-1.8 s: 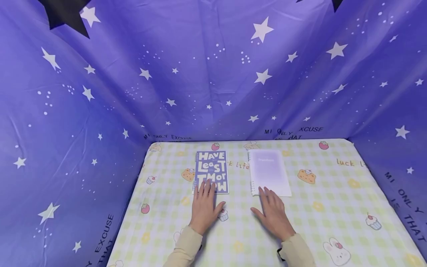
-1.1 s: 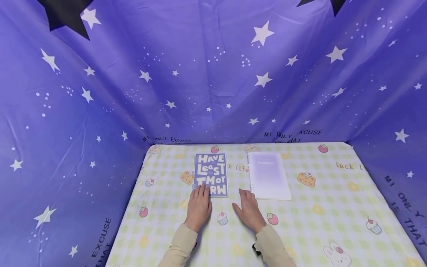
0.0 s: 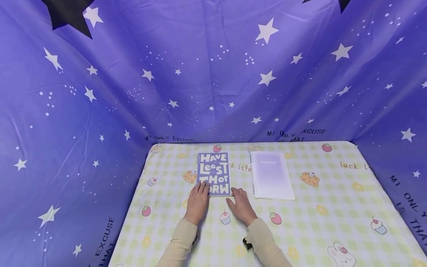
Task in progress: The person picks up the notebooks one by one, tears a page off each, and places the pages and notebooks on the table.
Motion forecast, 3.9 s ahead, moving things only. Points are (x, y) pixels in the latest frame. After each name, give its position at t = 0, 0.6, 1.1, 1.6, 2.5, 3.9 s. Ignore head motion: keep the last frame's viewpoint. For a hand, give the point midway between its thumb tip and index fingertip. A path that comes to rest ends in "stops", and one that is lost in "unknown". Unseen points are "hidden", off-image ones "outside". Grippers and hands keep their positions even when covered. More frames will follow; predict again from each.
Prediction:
right hand: (234, 195) (234, 194) (234, 193) (231, 191) (233, 187) (229, 184)

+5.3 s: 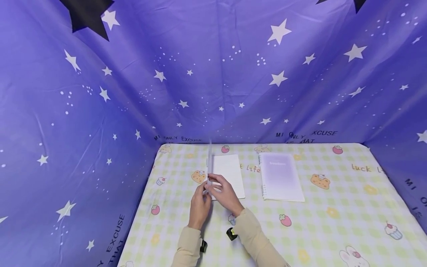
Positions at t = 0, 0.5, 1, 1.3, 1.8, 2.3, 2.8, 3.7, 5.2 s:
blue spiral notebook with white lettering: (217, 173) (213, 175) (211, 175) (210, 175) (210, 175) (210, 176) (211, 177) (210, 177) (213, 181)
left hand: (213, 188) (200, 183) (190, 182) (187, 184) (183, 186) (184, 190) (194, 187) (214, 179) (222, 189)
right hand: (213, 180) (210, 185) (205, 193) (209, 196) (207, 202) (206, 205) (207, 204) (224, 187) (246, 174)

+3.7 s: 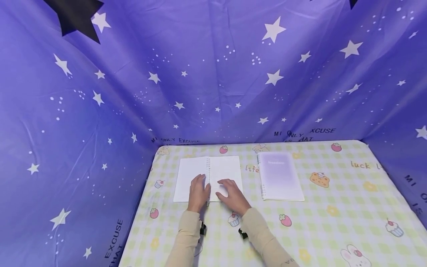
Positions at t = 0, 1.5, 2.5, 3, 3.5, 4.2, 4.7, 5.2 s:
left hand: (212, 180) (221, 190) (220, 191) (221, 190) (221, 190) (221, 190) (220, 198) (223, 194)
right hand: (222, 188) (244, 174) (246, 165) (244, 164) (244, 164) (243, 165) (239, 170) (233, 178)

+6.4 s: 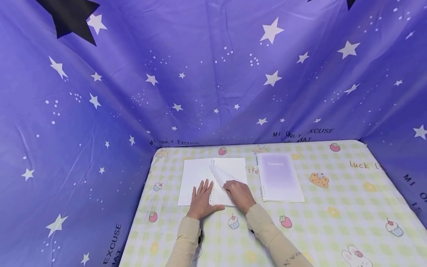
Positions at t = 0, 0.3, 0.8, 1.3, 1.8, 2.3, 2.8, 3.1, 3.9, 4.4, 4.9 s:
white notebook page: (226, 183) (225, 184) (224, 190) (223, 194) (223, 202) (222, 213) (221, 220) (223, 241) (227, 223) (228, 214) (231, 232)
right hand: (229, 190) (228, 197) (230, 202) (233, 208) (238, 216) (234, 228) (233, 232) (234, 234) (240, 211) (245, 196) (244, 202)

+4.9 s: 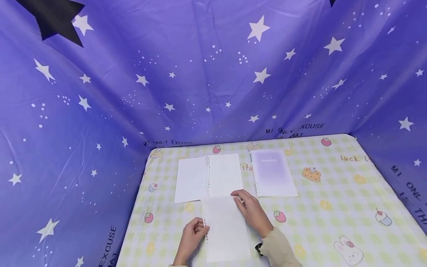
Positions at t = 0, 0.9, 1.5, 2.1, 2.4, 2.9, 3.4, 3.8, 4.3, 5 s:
white notebook page: (225, 228) (224, 237) stops
left hand: (214, 226) (210, 233) (198, 215) (189, 200) (184, 197) (182, 196) (182, 196) (180, 195) (179, 190) (181, 186)
right hand: (238, 198) (238, 206) (231, 203) (215, 197) (210, 196) (207, 196) (207, 196) (207, 195) (206, 195) (202, 193)

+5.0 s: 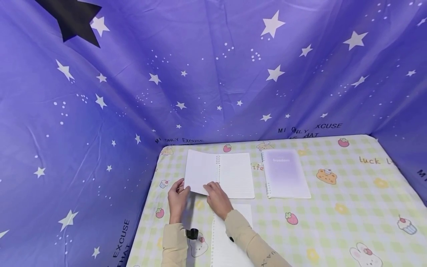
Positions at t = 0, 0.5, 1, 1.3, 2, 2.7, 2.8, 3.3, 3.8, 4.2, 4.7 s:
blue spiral notebook with white lettering: (219, 174) (219, 174) (220, 174) (222, 173) (228, 174) (231, 172) stops
left hand: (191, 184) (194, 181) (200, 180) (206, 180) (221, 183) (227, 188) (228, 189) (229, 193) (231, 195) (232, 195) (228, 195)
right hand: (212, 192) (211, 190) (210, 187) (211, 184) (220, 179) (237, 177) (240, 177) (250, 180) (257, 186) (256, 192) (254, 192)

